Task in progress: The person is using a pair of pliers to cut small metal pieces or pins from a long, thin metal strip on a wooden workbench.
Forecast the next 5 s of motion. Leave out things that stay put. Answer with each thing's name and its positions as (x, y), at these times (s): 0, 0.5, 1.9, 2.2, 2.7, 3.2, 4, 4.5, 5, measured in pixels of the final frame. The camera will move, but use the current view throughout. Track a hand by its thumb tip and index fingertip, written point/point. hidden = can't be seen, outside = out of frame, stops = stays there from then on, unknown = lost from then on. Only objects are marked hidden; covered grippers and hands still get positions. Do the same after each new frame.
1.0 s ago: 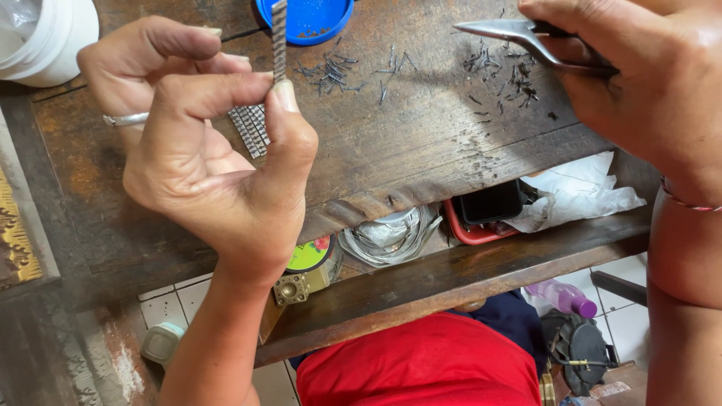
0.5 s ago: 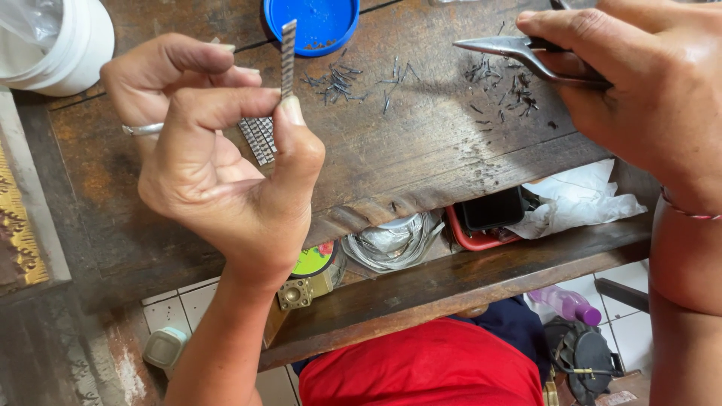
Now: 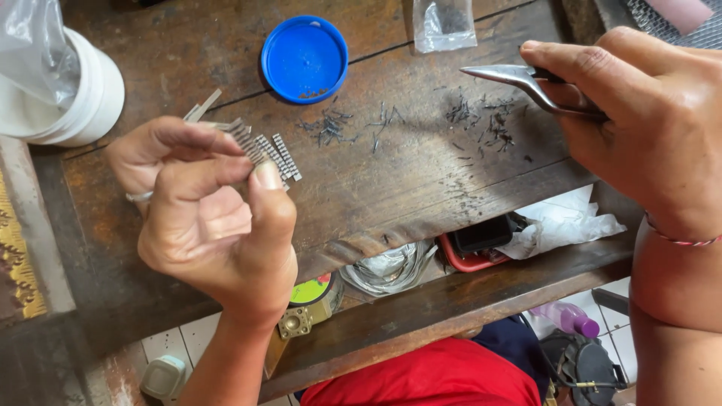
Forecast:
thin ridged metal link strip: (247, 142) (240, 142) (257, 133) (258, 133) (255, 130) (334, 127) (343, 136) stops
silver pointed-nose pliers: (532, 85) (544, 76) (434, 130) (431, 134) (449, 125) (460, 167) (429, 184) (430, 182) (425, 178)
left hand: (260, 163)/(249, 170) (257, 168)/(240, 174) (260, 170)/(251, 180) (262, 169)/(254, 180) (260, 165)/(254, 181) (346, 170)/(344, 176) (360, 173)/(351, 177) (361, 172)/(355, 173) (363, 176)/(360, 180)
right hand: (555, 61)/(529, 46) (573, 55)/(542, 41) (457, 125)/(399, 107) (455, 129)/(393, 110) (482, 134)/(412, 105) (451, 191)/(425, 135) (434, 199)/(406, 158) (439, 190)/(410, 157) (450, 177)/(408, 156)

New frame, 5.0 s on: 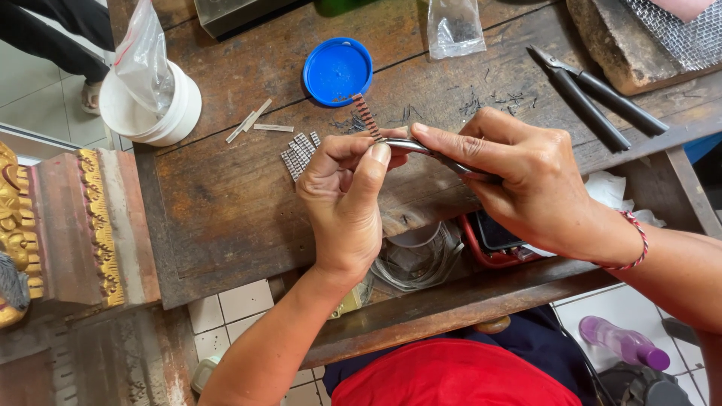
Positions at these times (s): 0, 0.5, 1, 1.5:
thin ridged metal link strip: (367, 118) (376, 112) (387, 109) (382, 122)
silver pointed-nose pliers: (438, 156) (450, 153) (459, 147) (454, 154)
left hand: (380, 149)/(379, 154) (391, 149)/(394, 151) (393, 143)/(393, 137) (395, 152)/(391, 150)
right hand: (462, 156)/(420, 134) (458, 157)/(422, 126) (468, 148)/(438, 122) (464, 153)/(434, 131)

